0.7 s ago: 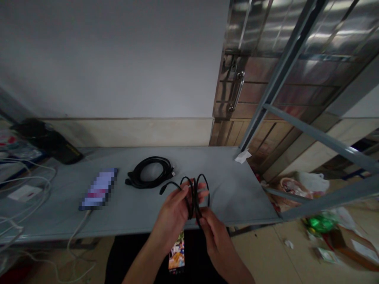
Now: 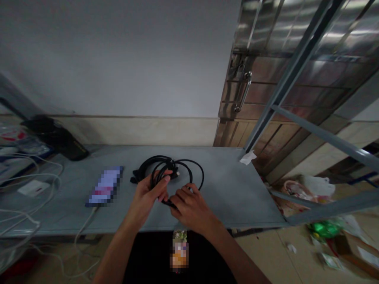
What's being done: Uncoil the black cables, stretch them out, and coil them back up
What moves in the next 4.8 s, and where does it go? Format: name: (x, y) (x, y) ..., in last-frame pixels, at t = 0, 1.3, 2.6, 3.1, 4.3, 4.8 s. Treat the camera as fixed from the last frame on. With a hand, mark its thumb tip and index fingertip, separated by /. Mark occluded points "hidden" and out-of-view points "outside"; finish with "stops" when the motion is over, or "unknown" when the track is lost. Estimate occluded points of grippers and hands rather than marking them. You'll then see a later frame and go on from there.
black cable: (176, 177) (170, 170) (211, 169) stops
black cable: (155, 168) (171, 170) (207, 164) stops
black cable: (153, 173) (170, 173) (207, 167) stops
left hand: (169, 175)/(170, 172) (153, 175)/(151, 168) (154, 178)/(156, 174) stops
right hand: (169, 206)/(171, 202) (156, 193)/(163, 182) (236, 190)/(238, 191) (234, 192)/(234, 193) (233, 192)/(234, 194) (231, 189)/(233, 186)

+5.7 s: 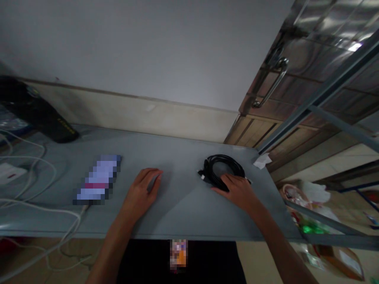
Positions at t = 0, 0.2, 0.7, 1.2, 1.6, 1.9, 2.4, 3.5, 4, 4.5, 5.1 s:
black cable: (224, 169) (229, 166) (238, 159) (269, 140) (184, 150) (177, 145) (180, 151) (195, 156) (195, 142) (177, 154) (177, 157)
left hand: (159, 178)/(163, 174) (159, 179)/(163, 174) (160, 179)/(163, 175) (161, 181)/(165, 176) (182, 162)/(184, 153) (180, 152)/(182, 151) (142, 143)/(152, 144) (119, 147)/(127, 145) (133, 143)/(143, 139) (159, 144)/(171, 145) (161, 147)/(172, 145)
right hand: (212, 190)/(221, 183) (217, 182)/(227, 178) (244, 161)/(244, 165) (290, 133)/(274, 147) (190, 147)/(183, 152) (181, 152)/(174, 149) (213, 141)/(203, 139) (279, 147)/(268, 136) (248, 140)/(235, 139) (172, 167)/(168, 168) (160, 182)/(163, 169)

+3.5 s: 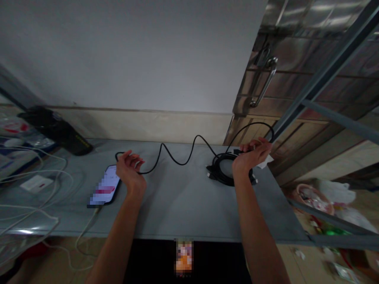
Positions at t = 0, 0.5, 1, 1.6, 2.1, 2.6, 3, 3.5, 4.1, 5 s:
black cable: (188, 159) (186, 147) (173, 159) (173, 162) (169, 161) (174, 168) (176, 173) (176, 174) (175, 174) (176, 178)
left hand: (123, 156)/(131, 153) (133, 152)/(143, 148) (157, 151)/(168, 151) (159, 154)/(168, 150) (162, 153)/(165, 156) (162, 154)/(172, 160) (174, 164)/(172, 164) (173, 165)/(171, 161) (172, 163)/(170, 158) (165, 158)/(165, 156)
right hand: (270, 145)/(261, 135) (238, 141)/(227, 140) (169, 171)/(167, 172) (160, 185)/(163, 173) (171, 176)/(167, 175) (171, 173)/(176, 182) (171, 183)/(179, 188) (175, 168)/(177, 174) (184, 166)/(180, 158) (184, 162)/(181, 158)

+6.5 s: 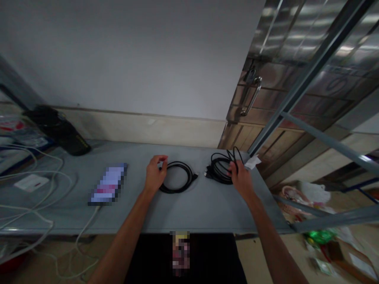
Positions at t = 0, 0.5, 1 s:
black cable: (230, 162) (237, 153) (266, 120)
right hand: (231, 163)/(230, 167) (248, 144)/(244, 150) (302, 100)/(282, 112)

